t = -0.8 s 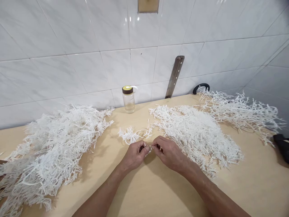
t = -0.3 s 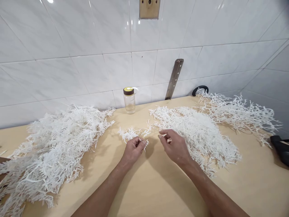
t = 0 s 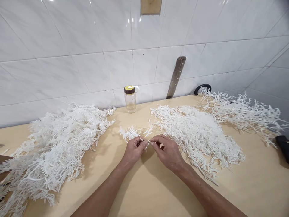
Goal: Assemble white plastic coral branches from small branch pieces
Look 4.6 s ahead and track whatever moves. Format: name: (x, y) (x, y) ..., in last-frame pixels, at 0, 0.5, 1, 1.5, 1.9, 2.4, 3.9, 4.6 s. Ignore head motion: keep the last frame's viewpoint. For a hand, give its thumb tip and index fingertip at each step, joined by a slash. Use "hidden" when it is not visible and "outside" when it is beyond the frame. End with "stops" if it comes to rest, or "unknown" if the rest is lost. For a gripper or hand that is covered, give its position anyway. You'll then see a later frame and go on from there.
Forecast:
left hand: (149, 140)/(147, 146) (150, 142)/(148, 147) (149, 143)/(149, 147) (150, 146)/(149, 151) (151, 146)/(148, 151) (149, 140)/(146, 146) (148, 145)/(148, 149) (148, 145)/(150, 147)
right hand: (153, 143)/(150, 144) (154, 143)/(151, 145) (155, 143)/(152, 145) (155, 145)/(151, 147) (153, 146)/(152, 148) (170, 133)/(169, 131) (153, 146)/(152, 149) (154, 147)/(153, 150)

